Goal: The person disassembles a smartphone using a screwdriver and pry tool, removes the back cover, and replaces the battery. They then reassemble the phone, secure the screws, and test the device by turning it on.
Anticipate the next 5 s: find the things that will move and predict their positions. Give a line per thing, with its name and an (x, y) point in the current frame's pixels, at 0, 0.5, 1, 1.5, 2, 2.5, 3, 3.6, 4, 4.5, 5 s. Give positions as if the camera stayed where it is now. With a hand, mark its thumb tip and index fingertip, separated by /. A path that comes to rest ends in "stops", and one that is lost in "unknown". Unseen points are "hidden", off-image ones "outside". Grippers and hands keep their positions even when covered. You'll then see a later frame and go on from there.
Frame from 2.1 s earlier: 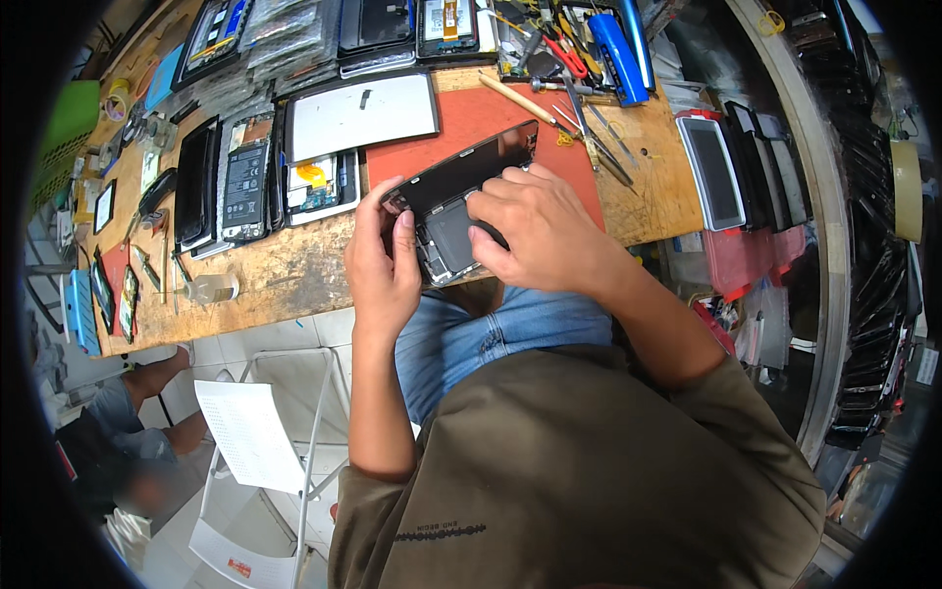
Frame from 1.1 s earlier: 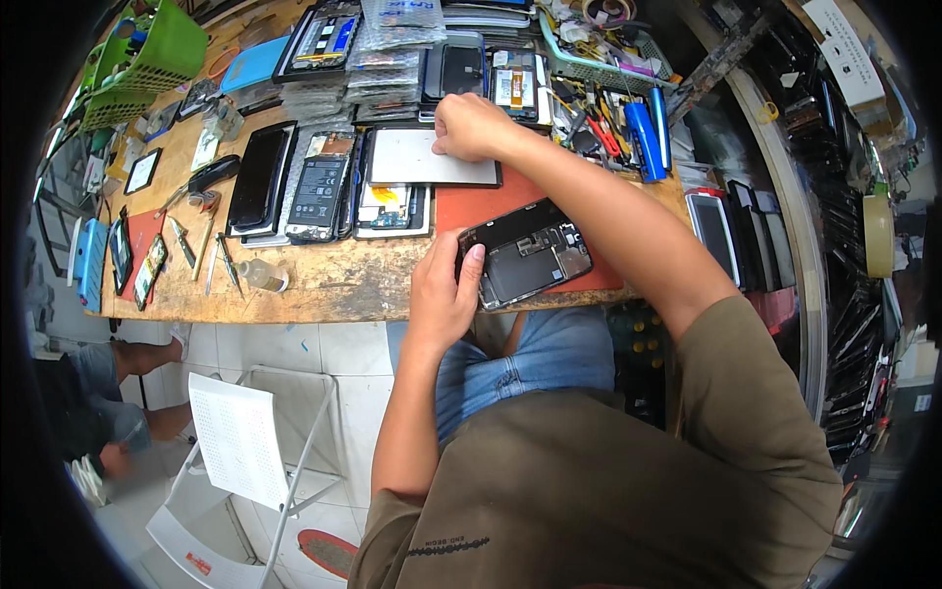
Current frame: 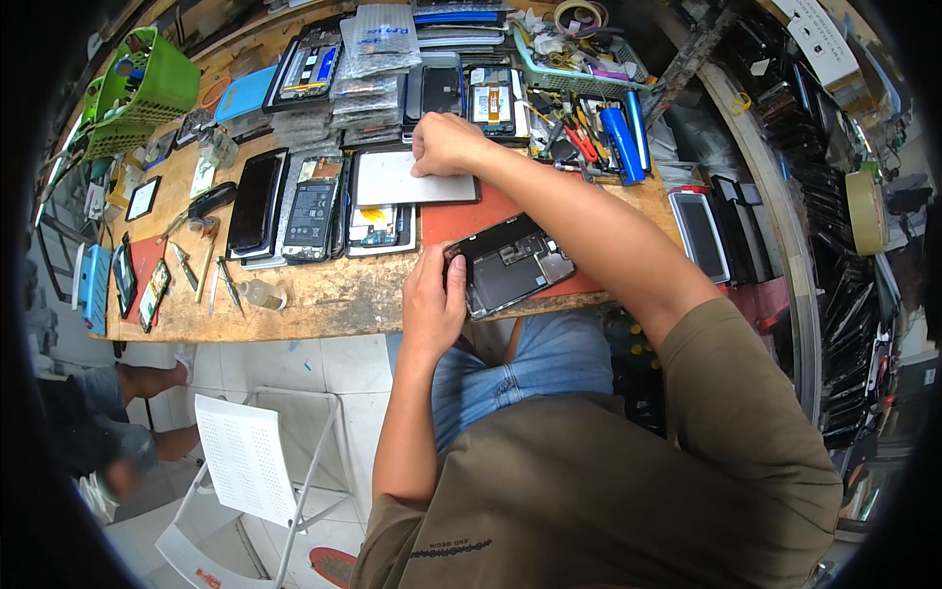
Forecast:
white panel with black border: (417, 178) (410, 194) stops
small metal bracket: hidden hidden (416, 179) (416, 186) (460, 210) (523, 247) (504, 257) (504, 257) (511, 254) stops
left hand: (458, 258)/(455, 251) (460, 256)/(449, 262) (460, 256)/(452, 252) (463, 259)/(455, 250) (461, 261)/(456, 251) (446, 261)/(438, 234) (443, 262)/(429, 233) (445, 263)/(430, 235) (434, 266)/(425, 239) (442, 269)/(439, 242) (446, 270)/(448, 231)
right hand: (416, 177)/(422, 160) (413, 192)/(417, 177) (424, 160)/(416, 162) (421, 162)/(414, 165) (408, 184)/(406, 176) (545, 252)/(539, 244) (527, 274)/(527, 271) (526, 279)/(519, 265) (577, 226)/(575, 220) (599, 210)/(604, 205) (608, 218)/(617, 215)

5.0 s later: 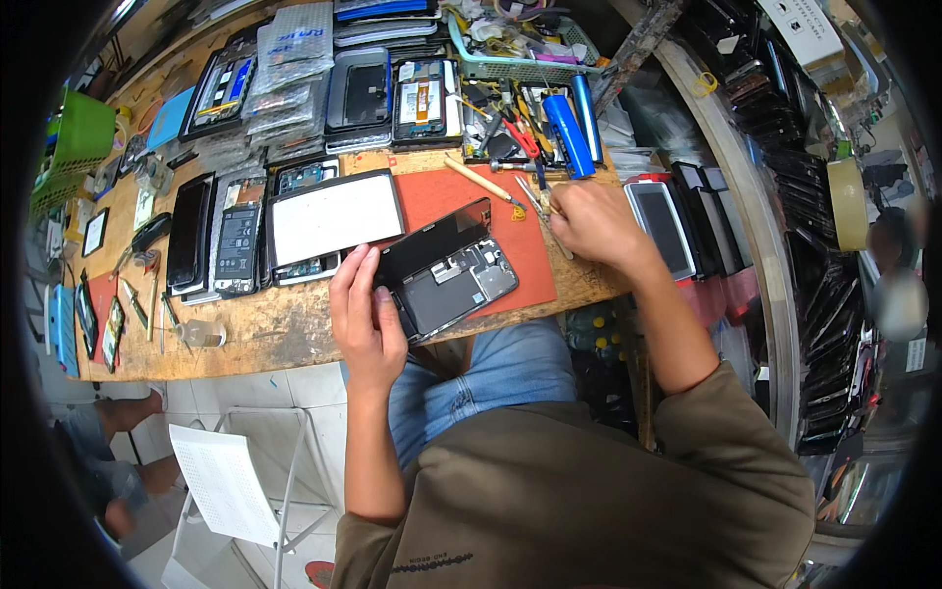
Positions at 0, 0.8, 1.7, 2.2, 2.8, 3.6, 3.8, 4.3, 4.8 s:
gold precision screwdriver: (553, 211) (349, 170) (417, 199) (451, 244) (452, 248) (453, 247) (452, 247) (453, 245) (460, 242)
left hand: (378, 292)/(374, 251) (404, 288)/(400, 270) (405, 282)/(401, 271) stops
right hand: (556, 217)/(567, 213) (345, 161)/(340, 147) (415, 180)/(416, 172) (443, 229)/(445, 217) (443, 230)/(446, 220) (444, 232)/(444, 220) (445, 229)/(445, 218) (446, 228)/(446, 218) (454, 226)/(455, 211)

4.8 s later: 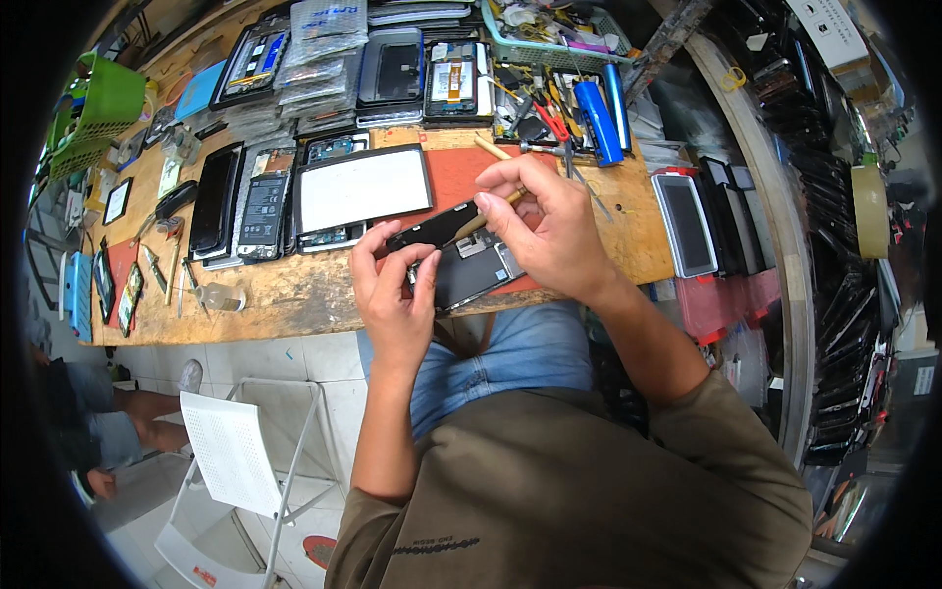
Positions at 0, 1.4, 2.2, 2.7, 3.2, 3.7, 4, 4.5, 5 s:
left hand: (434, 256)/(425, 249) (459, 264)/(459, 253) (460, 266)/(458, 260) (436, 258)/(430, 251) (445, 261)/(436, 255) stops
right hand: (482, 200)/(484, 186) (485, 219)/(481, 193) (490, 231)/(482, 214) (500, 209)/(497, 183) (492, 218)/(490, 191) stops

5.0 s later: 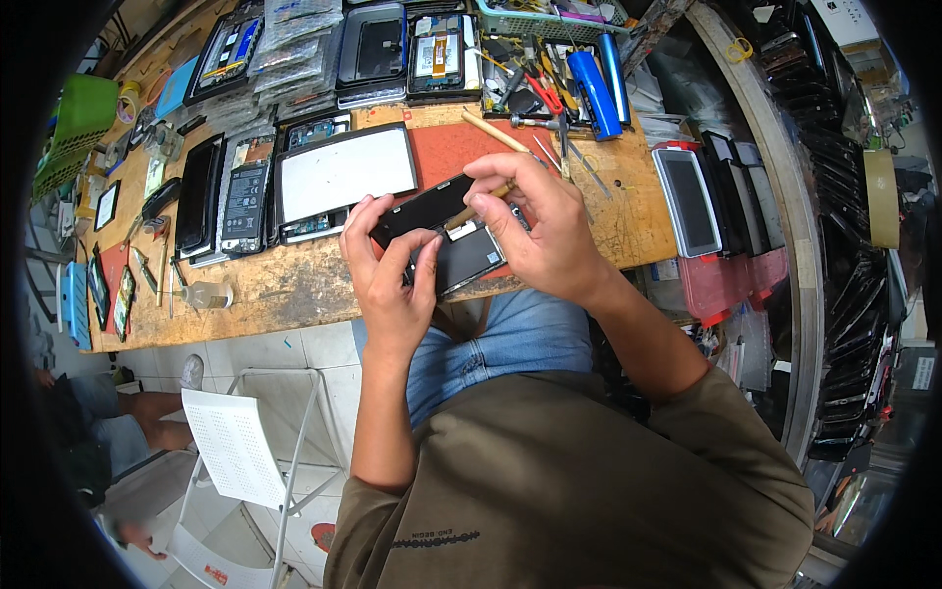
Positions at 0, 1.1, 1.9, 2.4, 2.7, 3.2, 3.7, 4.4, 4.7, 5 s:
gold precision screwdriver: (478, 208) (475, 208) (463, 217) hidden hidden hidden hidden (449, 213) stops
left hand: (432, 244)/(427, 238) (435, 243)/(425, 241) (387, 236)/(387, 240) (404, 240)/(394, 241) (404, 241)/(398, 235) (403, 240)/(397, 237) (407, 241)/(401, 241) (415, 243)/(408, 236) stops
right hand: (476, 200)/(469, 169) (472, 203)/(469, 175) (462, 211)/(450, 189) (465, 233)/(431, 209) (456, 224)/(427, 201) (456, 223)/(439, 204) (459, 221)/(457, 207) (450, 206)/(438, 180) stops

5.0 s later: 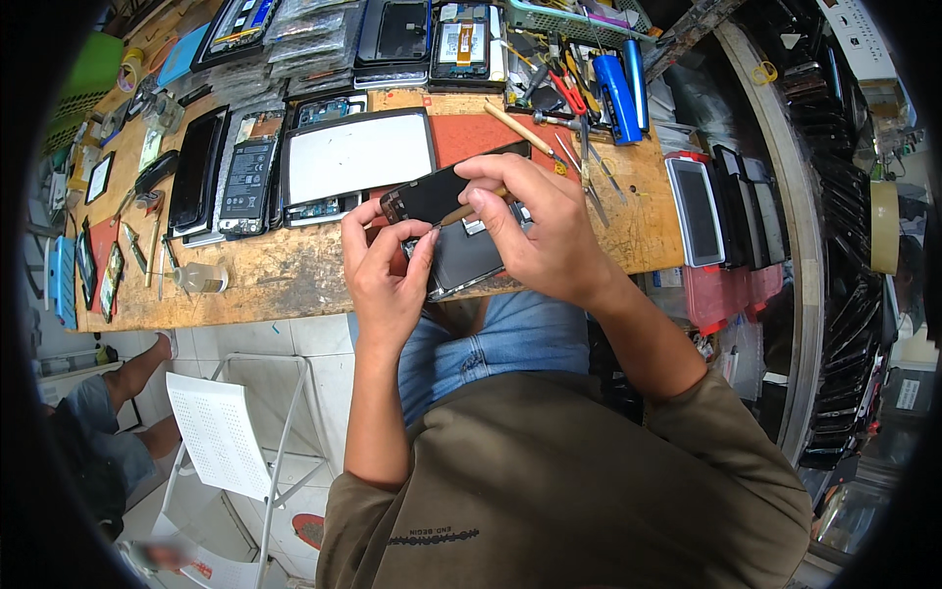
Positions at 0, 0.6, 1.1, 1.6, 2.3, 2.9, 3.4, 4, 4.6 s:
black smartphone: (464, 224) (463, 225) (460, 223) (465, 220) (463, 221) (462, 223) (474, 235) (490, 239) (499, 234)
left hand: (429, 237)/(422, 227) (431, 238)/(423, 228) (436, 244)/(419, 223) (408, 250)/(400, 213) (409, 247)/(400, 214) (384, 238)/(362, 189) (391, 231)/(391, 218) (477, 281)/(464, 208) (485, 270)/(488, 181)
right hand: (475, 196)/(468, 170) (471, 198)/(463, 174) (468, 199)/(456, 172) (515, 182)/(503, 164) (498, 209)/(505, 192) (497, 206)/(497, 189) (621, 124)/(635, 99) (596, 231)/(595, 221) (577, 261)/(576, 252)

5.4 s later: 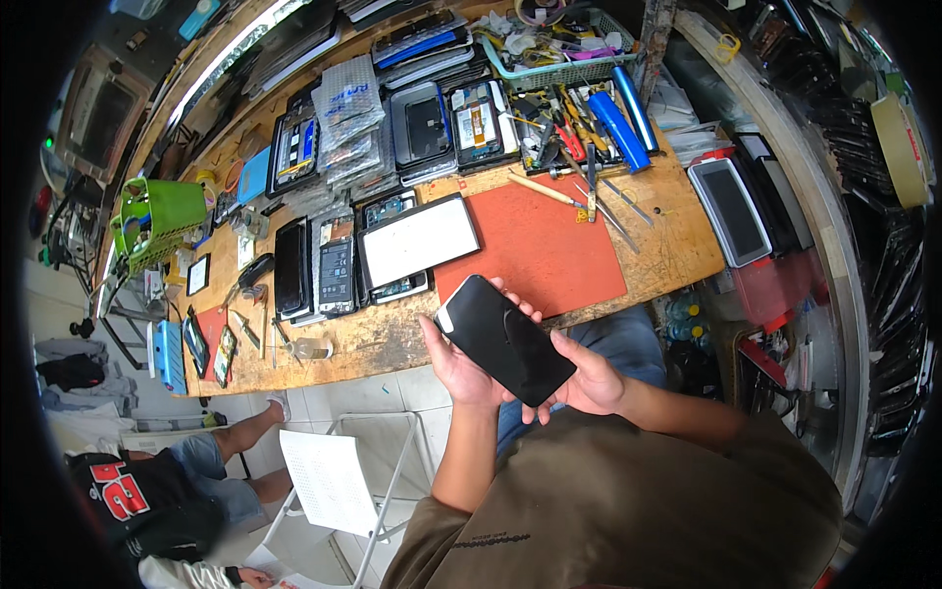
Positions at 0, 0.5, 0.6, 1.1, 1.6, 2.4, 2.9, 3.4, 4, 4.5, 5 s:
black smartphone: (505, 340) (480, 336) (480, 337) (484, 342) (490, 344) (495, 354) (496, 355) (509, 349) (508, 346) (512, 352) (513, 271)
left hand: (416, 319)/(494, 283) (393, 331)/(454, 274) (390, 337)/(442, 270) (391, 339)/(443, 267) (394, 337)/(455, 265) (401, 354)/(470, 282) (410, 355)/(476, 277) (474, 328)/(493, 270) (485, 319)/(483, 270) (472, 336)/(465, 282) (485, 277)/(482, 258)
right hand: (560, 328)/(514, 373) (529, 398)/(526, 336) (527, 400)/(522, 335) (528, 405)/(509, 341) (533, 403)/(505, 345) (536, 404)/(508, 357) (536, 407)/(510, 355) (547, 407)/(526, 349) (541, 405)/(518, 348) (536, 383)/(545, 325) (536, 271)/(537, 258)

